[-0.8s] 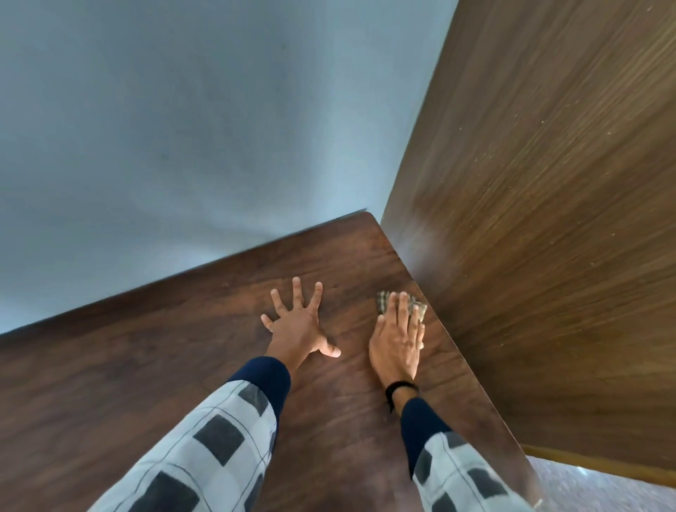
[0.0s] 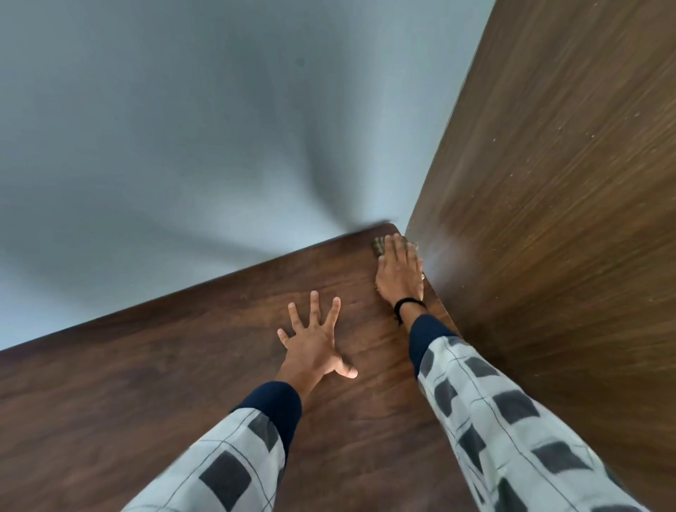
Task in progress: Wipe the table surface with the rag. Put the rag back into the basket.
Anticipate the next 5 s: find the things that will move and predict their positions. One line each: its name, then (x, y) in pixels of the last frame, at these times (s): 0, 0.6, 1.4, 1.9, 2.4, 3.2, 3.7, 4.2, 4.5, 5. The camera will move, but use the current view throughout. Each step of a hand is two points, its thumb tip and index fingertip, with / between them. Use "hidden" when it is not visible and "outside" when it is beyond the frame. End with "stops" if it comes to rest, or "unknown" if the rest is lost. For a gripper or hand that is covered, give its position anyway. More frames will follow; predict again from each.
checkered rag: (396, 250) (391, 251) (387, 235) (392, 234) (388, 268) (415, 339) (396, 319) (392, 304) (366, 299) (273, 247)
left hand: (355, 380)/(336, 298) (356, 381)/(339, 299) (355, 383)/(338, 299) (356, 382)/(339, 299) (355, 381)/(338, 298) (355, 382)/(338, 299) (355, 380)/(338, 298) (360, 352)/(337, 287) (351, 290)/(345, 263) (230, 223)/(223, 225)
right hand: (384, 258)/(391, 237) (379, 258)/(386, 237) (379, 245)/(388, 225) (384, 244)/(391, 225) (378, 274)/(382, 252) (399, 354)/(411, 326) (383, 331)/(387, 302) (395, 292)/(387, 279) (361, 273)/(344, 282) (290, 215)/(283, 214)

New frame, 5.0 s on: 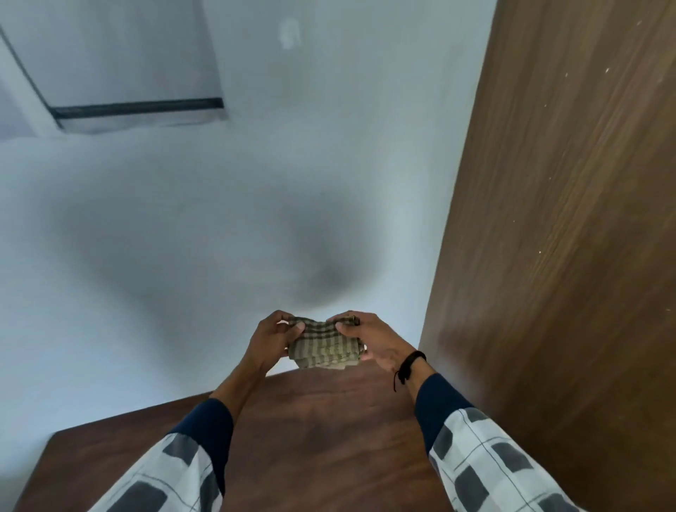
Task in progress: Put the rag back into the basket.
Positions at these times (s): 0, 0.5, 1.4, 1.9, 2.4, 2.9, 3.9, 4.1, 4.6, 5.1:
checkered rag: (322, 343) (242, 245) (37, 255) outside outside outside outside outside outside outside
left hand: (301, 328)/(296, 329) (206, 219)/(205, 228) outside outside outside outside outside outside outside outside
right hand: (334, 325)/(330, 325) (283, 222)/(283, 218) (135, 201)/(120, 202) outside outside outside outside outside outside outside

